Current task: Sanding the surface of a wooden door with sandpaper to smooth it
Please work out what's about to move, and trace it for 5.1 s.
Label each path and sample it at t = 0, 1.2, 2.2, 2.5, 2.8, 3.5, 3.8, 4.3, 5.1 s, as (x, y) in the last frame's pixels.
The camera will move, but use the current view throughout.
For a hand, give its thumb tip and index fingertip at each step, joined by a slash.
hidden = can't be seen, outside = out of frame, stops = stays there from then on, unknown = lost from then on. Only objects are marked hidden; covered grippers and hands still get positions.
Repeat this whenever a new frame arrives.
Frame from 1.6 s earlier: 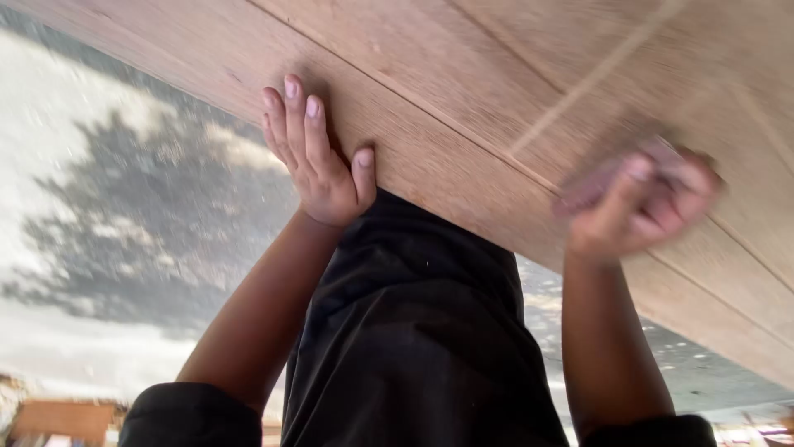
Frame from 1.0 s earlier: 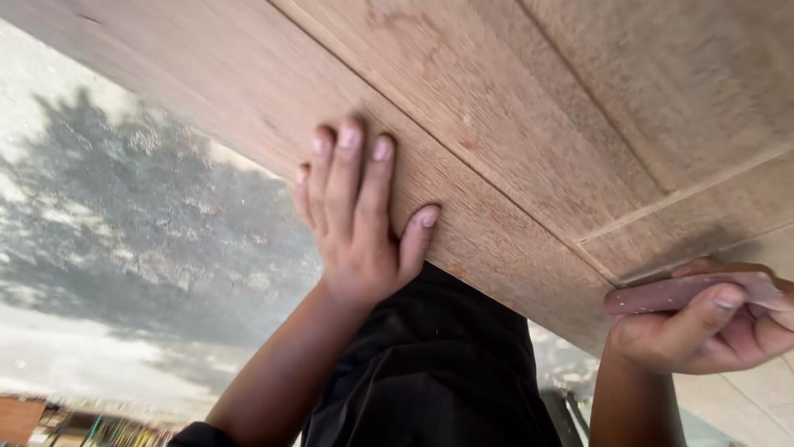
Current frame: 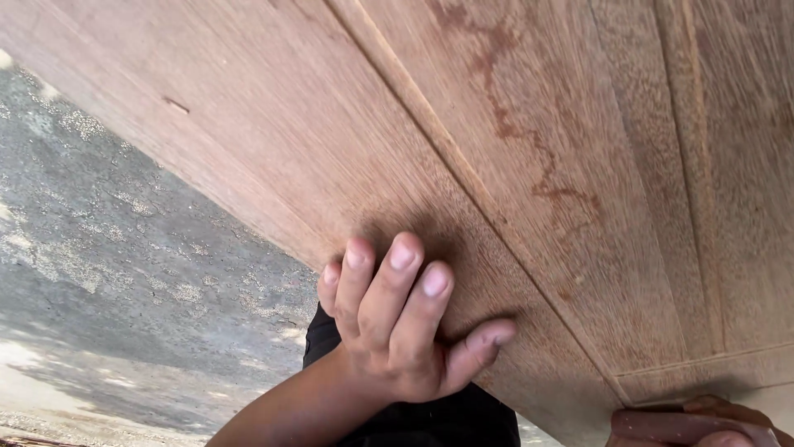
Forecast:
folded reddish-brown sandpaper: (682, 427) outside outside outside outside outside outside outside outside
right hand: (754, 438)/(665, 413) outside outside outside outside outside outside outside outside

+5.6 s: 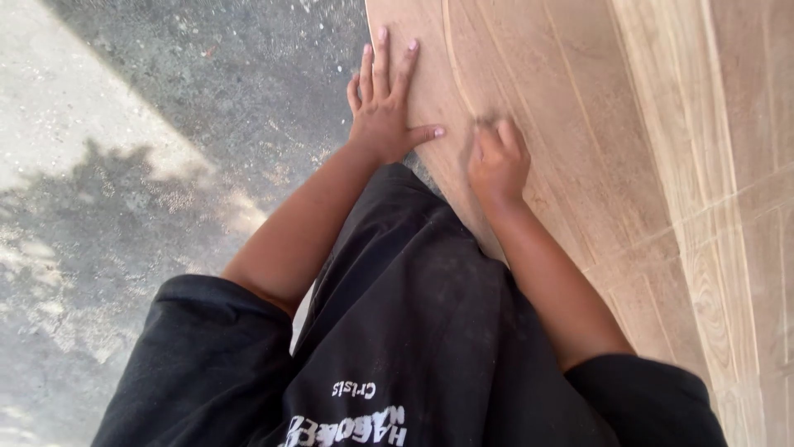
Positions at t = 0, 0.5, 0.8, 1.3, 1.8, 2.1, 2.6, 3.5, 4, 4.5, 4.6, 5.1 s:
folded reddish-brown sandpaper: (479, 124) (537, 181) (582, 232) (562, 221) (554, 212) (521, 169) (479, 128) (376, 54) (377, 74) (397, 97) (415, 116) (445, 143)
left hand: (450, 131)/(410, 43) (449, 106)/(406, 14) (423, 84)/outside (433, 77)/outside (440, 87)/outside (462, 132)/(450, 12) (453, 137)/(464, 34) (385, 57)/(382, 56) (381, 71)/(377, 72) (399, 96)/(384, 100) (414, 107)/(408, 113) (429, 128)/(430, 144)
right hand: (478, 122)/(473, 119) (543, 187)/(540, 183) (578, 230)/(580, 225) (558, 225)/(560, 220) (549, 212)/(549, 208) (521, 174)/(519, 172) (479, 136)/(475, 132) (435, 137)/(455, 115) (501, 205)/(531, 207) stops

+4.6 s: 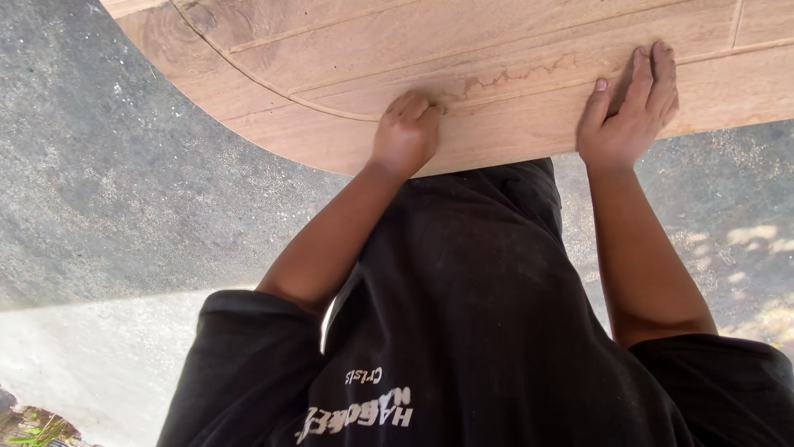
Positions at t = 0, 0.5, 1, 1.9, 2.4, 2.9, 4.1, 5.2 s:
folded reddish-brown sandpaper: (440, 109) (485, 98) hidden hidden hidden hidden (393, 112) hidden
left hand: (432, 106)/(435, 113) (461, 104)/(475, 112) (482, 100)/(488, 109) (452, 101)/(466, 107) (514, 95)/(529, 103) (485, 105)/(523, 105) (385, 112)/(392, 114) (523, 97)/(530, 102)
right hand: (605, 78)/(640, 47) (604, 77)/(639, 45) (607, 85)/(641, 55) (612, 94)/(645, 67) (611, 101)/(636, 71) (641, 96)/(683, 62) (653, 95)/(692, 64) (648, 95)/(686, 64)

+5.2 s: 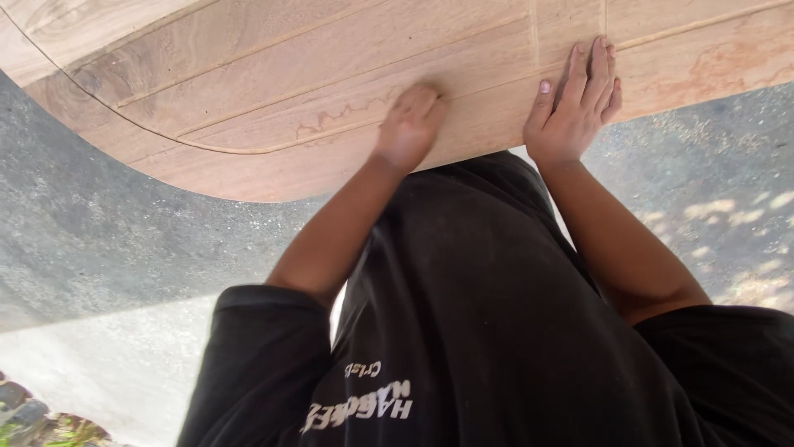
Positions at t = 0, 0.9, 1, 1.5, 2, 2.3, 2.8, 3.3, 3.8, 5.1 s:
folded reddish-brown sandpaper: hidden hidden hidden hidden hidden hidden hidden (507, 130) (517, 81) (425, 52)
left hand: (431, 98)/(439, 102) (499, 93)/(487, 102) (479, 105)/(471, 112) (444, 114)/(448, 110) (496, 106)/(495, 115) (529, 94)/(522, 104) (537, 99)/(528, 110) (518, 101)/(499, 94) (438, 106)/(437, 105) (348, 97)/(285, 100)
right hand: (549, 79)/(582, 41) (543, 93)/(580, 60) (546, 97)/(582, 64) (550, 99)/(587, 65) (556, 102)/(588, 71) (565, 103)/(590, 68) (566, 106)/(589, 70) (531, 117)/(539, 100) (525, 87)/(519, 75) (425, 57)/(423, 52)

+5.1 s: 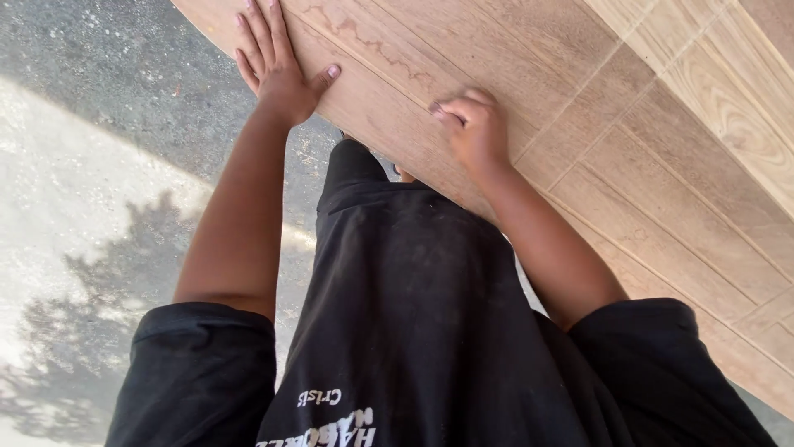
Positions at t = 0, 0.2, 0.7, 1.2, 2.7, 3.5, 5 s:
folded reddish-brown sandpaper: (439, 110) (442, 122) (409, 92) (421, 102) (442, 138) (423, 117) (415, 108)
left hand: (337, 67)/(265, 0) (341, 65)/(268, 8) (337, 63)/(273, 14) (340, 62)/(281, 18) (343, 68)/(285, 20) (337, 62)/(290, 25) unknown
right hand: (435, 113)/(439, 110) (437, 113)/(434, 115) (414, 100)/(417, 97) (433, 111)/(433, 105) (443, 145)/(436, 134) (433, 130)/(427, 122) (412, 102)/(414, 111)

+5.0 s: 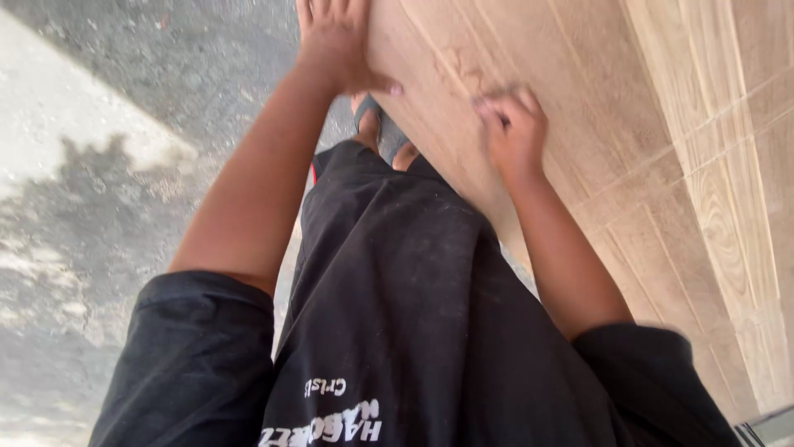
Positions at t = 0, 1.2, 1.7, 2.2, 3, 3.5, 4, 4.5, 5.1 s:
folded reddish-brown sandpaper: (484, 104) (473, 86) (492, 142) (467, 129) (459, 113) (456, 105) (455, 99) (398, 21) (419, 64)
right hand: (482, 97)/(484, 107) (478, 86)/(478, 99) (497, 145)/(493, 139) (470, 124)/(468, 121) (455, 111)/(452, 106) (460, 106)/(459, 102) (455, 102)/(459, 94) (402, 27)/(402, 18) (416, 57)/(417, 49)

